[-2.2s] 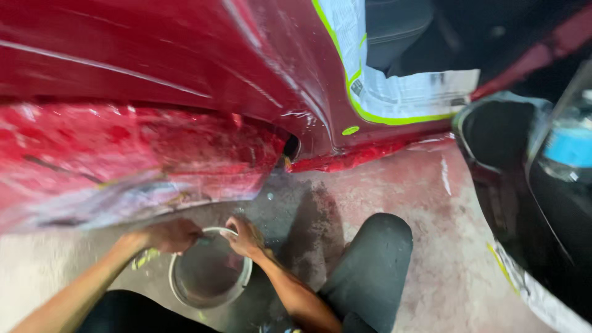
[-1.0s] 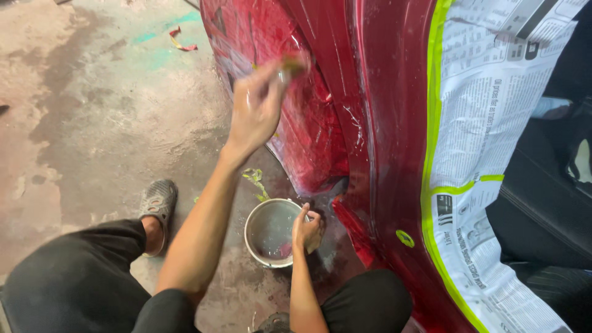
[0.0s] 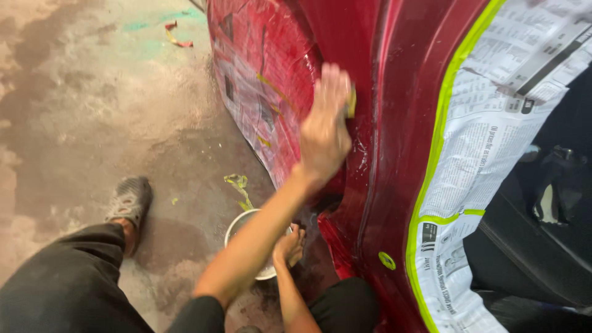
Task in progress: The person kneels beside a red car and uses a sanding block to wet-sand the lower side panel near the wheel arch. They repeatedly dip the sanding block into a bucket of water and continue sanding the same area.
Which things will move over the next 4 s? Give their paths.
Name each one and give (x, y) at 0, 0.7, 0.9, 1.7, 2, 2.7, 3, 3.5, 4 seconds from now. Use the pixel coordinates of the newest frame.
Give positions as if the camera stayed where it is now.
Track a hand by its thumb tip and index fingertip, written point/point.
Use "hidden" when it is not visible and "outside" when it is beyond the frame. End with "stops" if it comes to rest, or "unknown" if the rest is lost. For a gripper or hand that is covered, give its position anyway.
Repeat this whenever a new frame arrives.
white plastic bucket: (256, 245) (264, 246) (267, 246) (265, 245) (264, 249) (265, 255) (266, 255) (267, 257) (267, 248)
sanding block with sandpaper: (349, 100) (344, 60) (338, 32) (348, 40) (362, 74) (369, 82) (369, 102) (361, 105) (370, 86)
left hand: (331, 89)/(340, 57) (326, 60)/(338, 18) (319, 46)/outside (332, 42)/outside (356, 58)/(356, 18) (360, 87)/(368, 52) (358, 103)/(371, 71) (348, 102)/(354, 66) (356, 93)/(370, 56)
right hand: (283, 220)/(290, 222) (288, 216)/(291, 223) (294, 219)/(298, 225) (291, 216)/(294, 222) (290, 215)/(293, 220) (292, 215)/(293, 224) (291, 213)/(296, 220) (292, 214)/(295, 222) (291, 208)/(296, 218)

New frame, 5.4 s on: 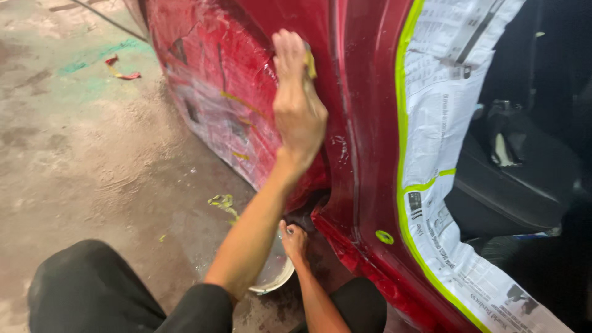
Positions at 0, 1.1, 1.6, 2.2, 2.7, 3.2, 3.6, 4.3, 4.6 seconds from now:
sanding block with sandpaper: (309, 65) (321, 100) (264, 15) (293, 54) (328, 72) outside (309, 32) outside (279, 29)
left hand: (305, 89)/(298, 58) (307, 93)/(308, 56) (273, 53)/(265, 20) (286, 60)/(283, 27) (299, 55)/(294, 16) (285, 21)/outside (279, 19)/outside outside (275, 36)/(270, 1)

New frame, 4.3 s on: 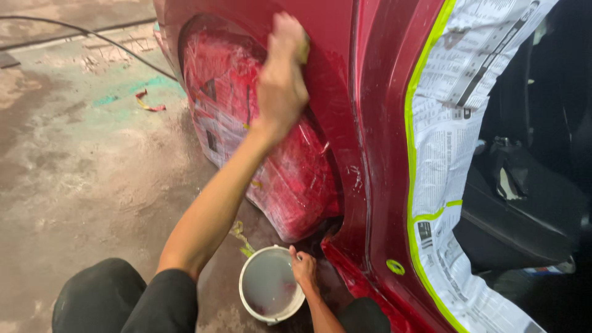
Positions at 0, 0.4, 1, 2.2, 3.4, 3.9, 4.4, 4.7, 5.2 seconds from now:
sanding block with sandpaper: (302, 49) (303, 78) (310, 98) hidden (252, 215) (246, 199) (246, 206) (243, 210) (211, 213)
small purple rag: (288, 289) (288, 289) (288, 289) (290, 261) (285, 292) (324, 244) (375, 181) (378, 232) hidden
left hand: (286, 52)/(285, 20) (300, 83)/(297, 56) (306, 97)/(303, 70) unknown
right hand: (287, 240)/(295, 253) (288, 241)/(295, 254) (287, 243)/(294, 254) (279, 253)/(288, 255) (271, 298)/(267, 286) unknown

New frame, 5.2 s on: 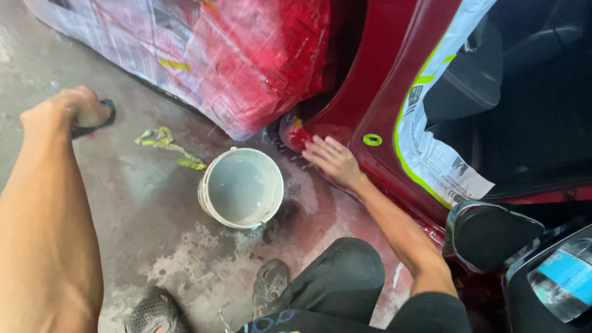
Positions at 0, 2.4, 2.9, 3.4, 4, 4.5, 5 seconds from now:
sanding block with sandpaper: (100, 118) (160, 106) (165, 91) (167, 95) (95, 98) (238, 153) (240, 150)
small purple rag: hidden hidden hidden hidden (357, 137) (269, 189) (245, 209)
left hand: (104, 113)/(95, 122) (190, 102)/(187, 86) (192, 90)/(191, 80) (169, 104)/(166, 90) (94, 107)/(83, 108) (245, 160)/(240, 164) (244, 192)/(237, 191)

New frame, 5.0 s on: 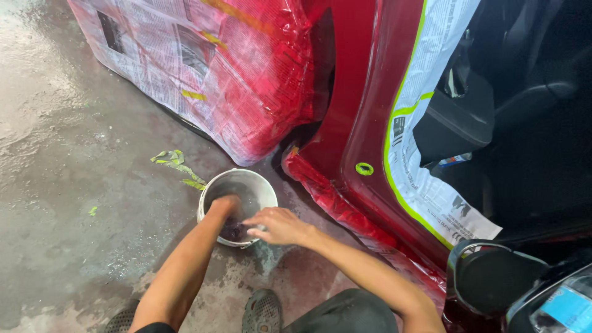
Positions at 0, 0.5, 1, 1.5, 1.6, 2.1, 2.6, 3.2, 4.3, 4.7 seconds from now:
sanding block with sandpaper: (242, 175) (245, 174) (233, 183) (236, 218) (234, 209) (355, 88) (343, 99) (369, 45) (360, 93) (356, 63)
left hand: (245, 219)/(239, 218) (249, 176)/(252, 171) (239, 165)/(235, 170) (230, 152)/(229, 155) (233, 153)/(232, 155) (247, 159)/(244, 160) (282, 157)/(270, 163) (287, 127)/(277, 119) (281, 129)/(269, 118) (278, 121)/(267, 110)
right hand: (250, 234)/(245, 221) (251, 176)/(260, 172) (247, 182)/(232, 165) (228, 223)/(226, 211) (229, 216)/(226, 201) (340, 103)/(352, 76) (334, 89)/(360, 56) (346, 80)/(381, 48) (348, 83)/(384, 50) (344, 57)/(376, 12)

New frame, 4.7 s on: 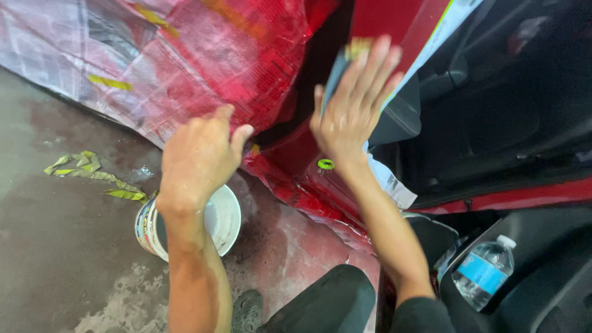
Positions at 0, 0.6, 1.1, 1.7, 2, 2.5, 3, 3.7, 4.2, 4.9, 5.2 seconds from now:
sanding block with sandpaper: (343, 72) (367, 18) (351, 38) outside outside outside outside outside outside outside outside
left hand: (247, 129)/(228, 111) (236, 123)/(215, 104) (248, 122)/(228, 102) (209, 72)/(188, 56) (197, 55)/(181, 38) (66, 1)/outside (35, 0)/outside outside/(30, 10) (27, 15)/(77, 11) (7, 19)/(63, 13) outside/(31, 22)
right hand: (328, 61)/(374, 21) (339, 25)/outside (337, 33)/outside (352, 6)/outside outside outside outside outside outside outside outside

